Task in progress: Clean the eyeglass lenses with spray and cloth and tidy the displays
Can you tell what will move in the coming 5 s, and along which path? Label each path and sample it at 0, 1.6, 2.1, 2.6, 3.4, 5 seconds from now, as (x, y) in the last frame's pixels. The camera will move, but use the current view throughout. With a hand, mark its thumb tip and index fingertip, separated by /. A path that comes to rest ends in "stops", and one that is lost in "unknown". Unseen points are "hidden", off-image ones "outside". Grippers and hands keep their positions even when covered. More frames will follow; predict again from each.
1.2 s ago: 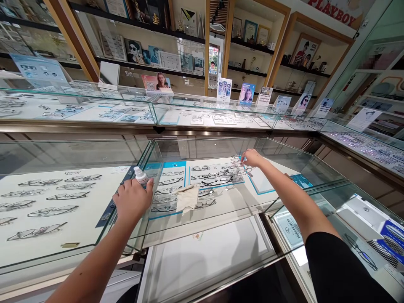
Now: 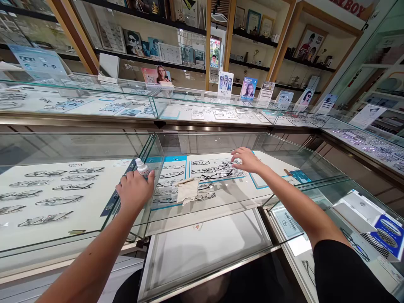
thin dark-rimmed eyeglasses: hidden (231, 169) (232, 169) (232, 169) (214, 241) (213, 155)
right hand: (232, 166)/(232, 164) (228, 183)/(225, 180) unknown

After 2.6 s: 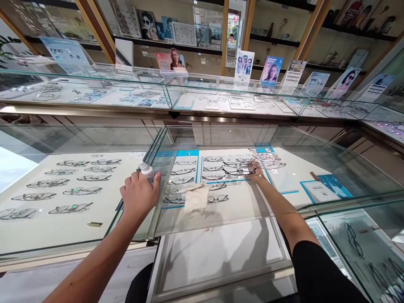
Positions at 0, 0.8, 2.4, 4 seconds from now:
thin dark-rimmed eyeglasses: (248, 169) (226, 281) (229, 158) (238, 152)
right hand: (243, 171)/(244, 166) (240, 270)/(239, 266) (227, 170)/(222, 162) (237, 182)/(237, 172)

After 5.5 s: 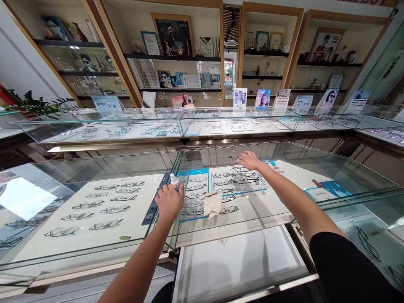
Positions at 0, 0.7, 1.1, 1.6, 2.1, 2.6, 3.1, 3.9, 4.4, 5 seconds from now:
beige cleaning cloth: (213, 204) (211, 205) (267, 183) (319, 193) (313, 187) stops
black-framed eyeglasses: (229, 210) (229, 210) (229, 210) (229, 210) (229, 210) (224, 210) (224, 205) (216, 203) (216, 181) (216, 178)
left hand: (183, 185)/(174, 187) (183, 185)/(175, 187) (183, 185)/(175, 187) (184, 186)/(175, 189) (184, 198)/(169, 191) (177, 199)/(164, 191) stops
right hand: (238, 160)/(238, 159) (214, 206)/(208, 189) (258, 185)/(253, 180) (301, 182)/(304, 174) (251, 244)/(251, 244) (230, 214)/(227, 207) (230, 207)/(227, 206) (228, 206)/(224, 205) (223, 180)/(219, 180) (220, 181)/(218, 178)

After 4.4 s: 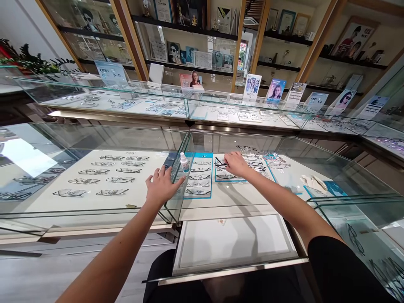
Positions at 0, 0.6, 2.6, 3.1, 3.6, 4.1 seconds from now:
black-framed eyeglasses: hidden hidden (225, 177) (219, 231) (223, 162) (220, 150)
right hand: (229, 165)/(226, 164) (227, 166)/(225, 162) (221, 182)/(220, 175) (230, 230)/(220, 222) (231, 163)/(224, 156) (224, 151)/(220, 146)

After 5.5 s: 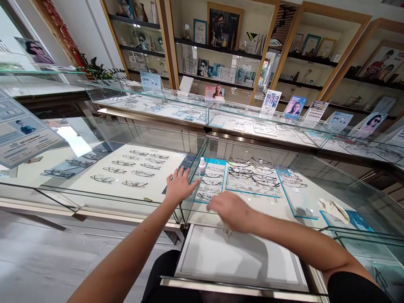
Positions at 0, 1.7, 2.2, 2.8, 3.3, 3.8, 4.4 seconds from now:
thin metal-frame eyeglasses: hidden (238, 183) (222, 239) (238, 154) (236, 154) (237, 155) (239, 156)
right hand: (217, 211)/(208, 212) (230, 188)/(228, 184) (231, 249)/(224, 246) (240, 151)/(238, 157) (236, 151)/(237, 158) (235, 162)/(230, 161) (215, 215)/(213, 216)

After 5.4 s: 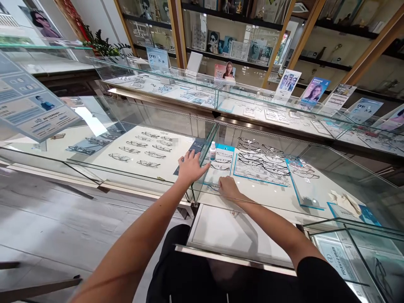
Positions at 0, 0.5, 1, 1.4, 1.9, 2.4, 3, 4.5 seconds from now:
small white spray bottle: (213, 151) (213, 152) (174, 156) (170, 158) stops
slim dark-rimmed eyeglasses: (213, 186) (217, 230) (228, 178) (220, 153) stops
left hand: (209, 163)/(201, 153) (219, 157)/(213, 150) (182, 159)/(178, 157) (176, 160)/(174, 161) stops
right hand: (222, 188)/(219, 188) (229, 233)/(227, 229) (240, 182)/(238, 180) (226, 154)/(224, 153) (223, 154)/(221, 154) (223, 155)/(221, 152) (191, 218)/(189, 212) unknown

